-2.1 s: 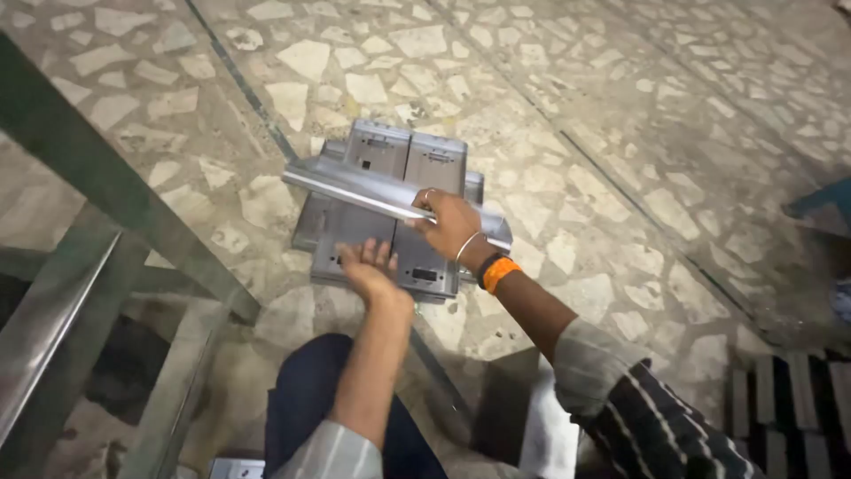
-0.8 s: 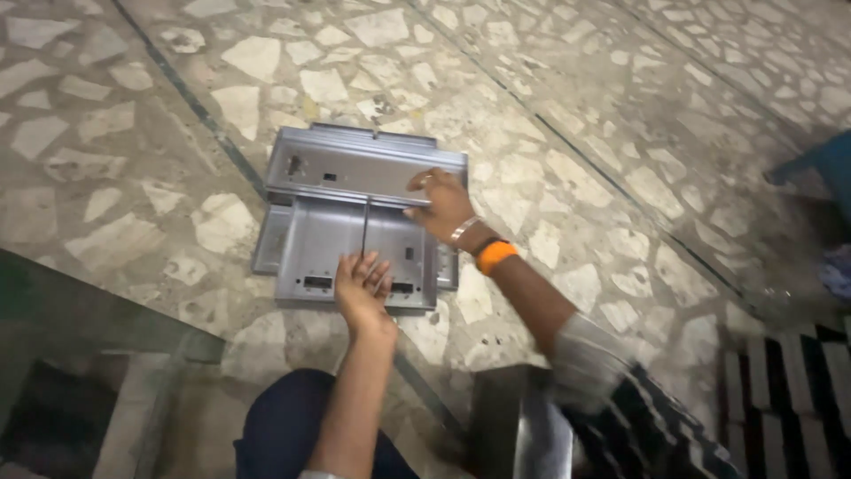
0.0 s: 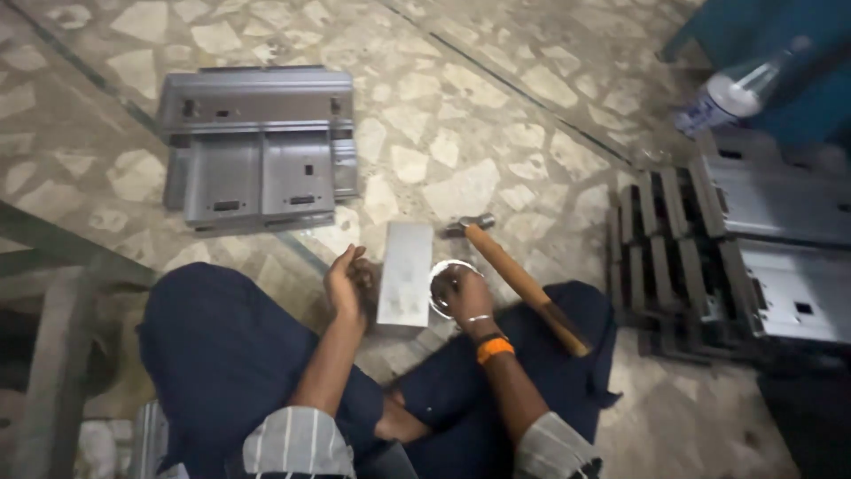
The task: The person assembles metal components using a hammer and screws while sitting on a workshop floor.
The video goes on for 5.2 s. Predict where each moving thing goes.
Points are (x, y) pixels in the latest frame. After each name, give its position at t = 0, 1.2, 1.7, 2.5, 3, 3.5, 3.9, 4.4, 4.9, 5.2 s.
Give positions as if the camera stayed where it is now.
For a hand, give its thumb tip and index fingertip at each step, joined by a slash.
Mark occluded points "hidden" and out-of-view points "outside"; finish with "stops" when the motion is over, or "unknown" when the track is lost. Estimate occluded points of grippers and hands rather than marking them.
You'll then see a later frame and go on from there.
left hand: (353, 251)/(364, 252) (364, 249)/(374, 250) (363, 249)/(375, 249) (369, 254)/(379, 255) (372, 253)/(378, 256) (374, 254)/(378, 255) (380, 255)/(383, 254) stops
right hand: (445, 287)/(444, 281) (442, 293)/(446, 261) (432, 284)/(433, 261) (444, 281)/(443, 273) (452, 265)/(455, 264) (461, 268)/(457, 264) (426, 303)/(427, 297) (401, 323)/(394, 317) (423, 321)/(415, 306) (433, 327)/(435, 321)

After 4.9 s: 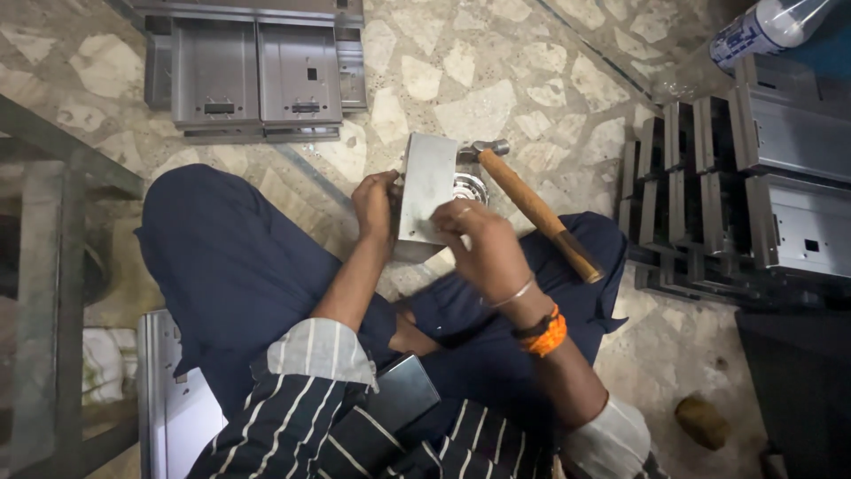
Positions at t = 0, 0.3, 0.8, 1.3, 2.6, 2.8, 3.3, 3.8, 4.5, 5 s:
grey sheet metal tray: (807, 228) (807, 228) (807, 228) (807, 228) (807, 228) (807, 228) (657, 238) (719, 216) (456, 46) (419, 84)
rectangular steel block: (427, 190) (427, 190) (427, 190) (424, 180) (445, 208) stops
small screw: hidden (443, 243) (436, 226) (436, 226) hidden hidden hidden hidden hidden hidden
left hand: (392, 175)/(393, 178) (392, 176)/(396, 177) (369, 227)/(383, 179) (420, 250)/(389, 153) (598, 231)/(609, 194) (634, 273)/(637, 236) (650, 258)/(647, 246) (597, 290)/(609, 254) (496, 97)/(445, 15) (419, 123)/(406, 96)
right hand: (440, 237)/(434, 221) (450, 245)/(454, 238) (435, 241)/(458, 206) (418, 242)/(447, 182) (692, 234)/(727, 212) (748, 272)/(798, 257) (697, 309)/(721, 300) (683, 270)/(642, 231) (572, 73)/(538, 61) (474, 167)/(490, 130)

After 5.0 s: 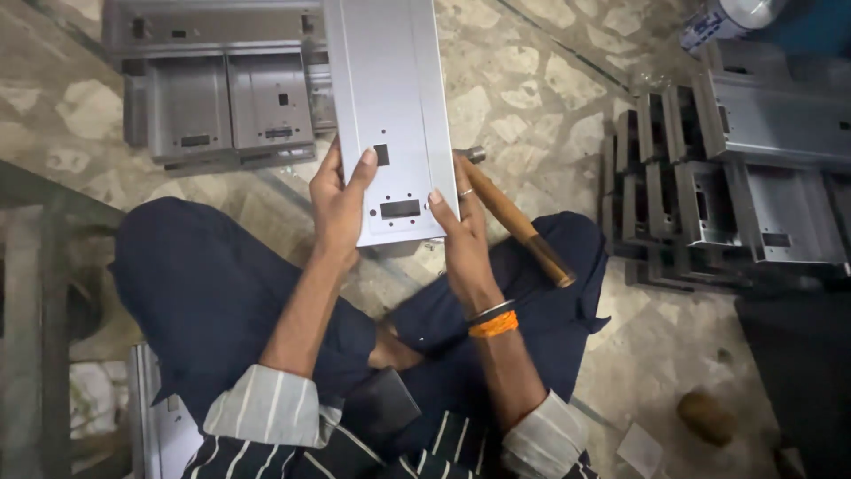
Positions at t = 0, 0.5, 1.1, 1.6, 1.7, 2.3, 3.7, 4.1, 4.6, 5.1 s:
grey sheet metal tray: (390, 106) (392, 124) (393, 131) (395, 133) (397, 133) (394, 134) (402, 118) (403, 114) (405, 119) (405, 126)
wooden-handled hammer: (511, 217) (511, 217) (511, 217) (511, 217) (511, 217) (511, 217) (472, 269) (669, 191) (573, 193) (519, 228)
left hand: (372, 155)/(361, 128) (382, 166)/(365, 136) (384, 165)/(368, 140) (393, 171)/(375, 141) (394, 171)/(374, 140) (390, 174)/(375, 146) (387, 174)/(378, 153) (387, 174)/(375, 150) (388, 175)/(378, 152) (389, 177)/(381, 156)
right hand: (430, 196)/(448, 155) (421, 211)/(441, 166) (422, 210)/(439, 163) (431, 212)/(447, 170) (431, 210)/(448, 168) (438, 211)/(451, 173) (449, 282)/(476, 271) (601, 226)/(615, 203) (538, 224)/(555, 196) (493, 238)/(512, 243)

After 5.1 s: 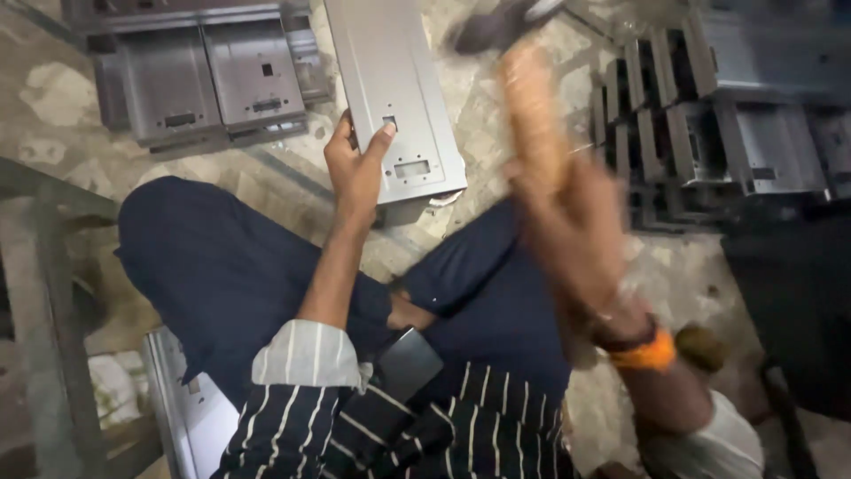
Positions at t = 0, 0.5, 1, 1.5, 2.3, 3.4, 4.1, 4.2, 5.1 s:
grey sheet metal tray: (391, 87) (390, 84) (391, 78) (393, 83) (397, 80) (308, 109) (311, 110) (313, 110) (314, 118)
wooden-handled hammer: (543, 153) (481, 187) (467, 220) (510, 146) (515, 162) stops
left hand: (389, 130)/(378, 109) (388, 125)/(375, 103) (387, 127)/(378, 111) (393, 131)/(378, 108) (392, 126)/(381, 114) (322, 154)/(363, 155) stops
right hand: (512, 172)/(529, 178) (456, 202)/(486, 212) (450, 230)/(484, 229) (490, 139)/(501, 157) (465, 114)/(447, 126) (438, 182)/(441, 162) (439, 183)/(439, 171) (439, 174)/(440, 170) (444, 162)/(440, 162)

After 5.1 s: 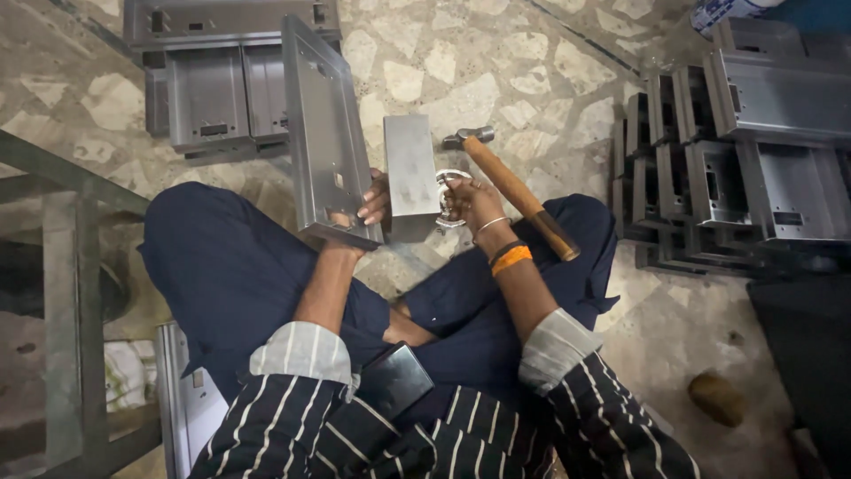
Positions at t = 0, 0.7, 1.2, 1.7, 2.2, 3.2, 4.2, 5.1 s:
grey sheet metal tray: (330, 136) (329, 132) (331, 132) (329, 131) (330, 129) (331, 130) (329, 128) (407, 117)
left hand: (340, 171)/(376, 176) (352, 173)/(378, 174) (346, 172)/(379, 173) (339, 168)/(377, 172) (344, 167)/(378, 173) (345, 169)/(377, 173) (334, 159)/(368, 148) (387, 147)/(381, 128)
right hand: (456, 184)/(451, 184) (429, 206)/(413, 205) (429, 210)/(428, 187) (445, 214)/(462, 181) (433, 205)/(432, 173) (430, 210)/(428, 189) (359, 256)/(377, 203) (447, 216)/(458, 184)

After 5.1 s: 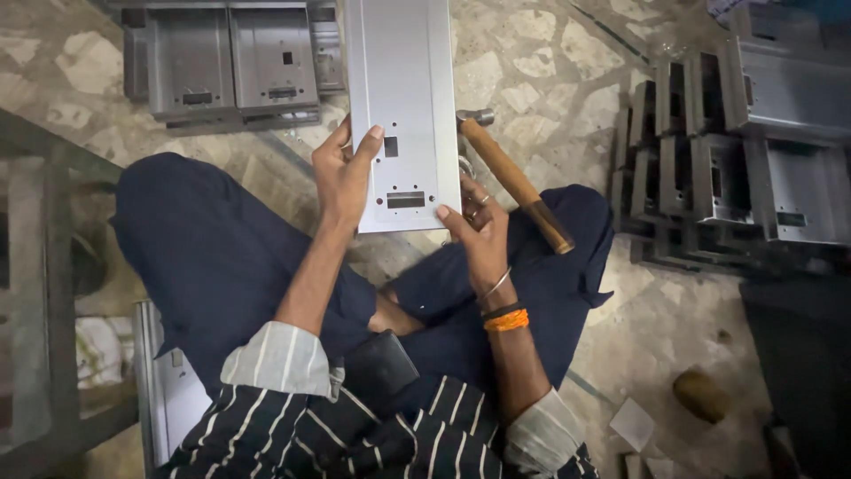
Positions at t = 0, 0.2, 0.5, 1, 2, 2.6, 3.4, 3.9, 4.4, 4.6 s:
wooden-handled hammer: (512, 180) (512, 180) (512, 180) (512, 180) (512, 180) (511, 182) (502, 216) (464, 255) stops
left hand: (379, 132)/(373, 110) (376, 133)/(366, 110) (375, 134)/(365, 112) (377, 136)/(369, 114) (376, 138)/(372, 119) (379, 138)/(378, 127) stops
right hand: (440, 210)/(453, 174) (440, 212)/(450, 179) (438, 212)/(451, 178) (440, 209)/(450, 178) (441, 210)/(450, 180) (480, 164)/(493, 142) (487, 221)/(508, 208) (449, 267)/(477, 254) (443, 267)/(472, 261) (443, 264)/(471, 253)

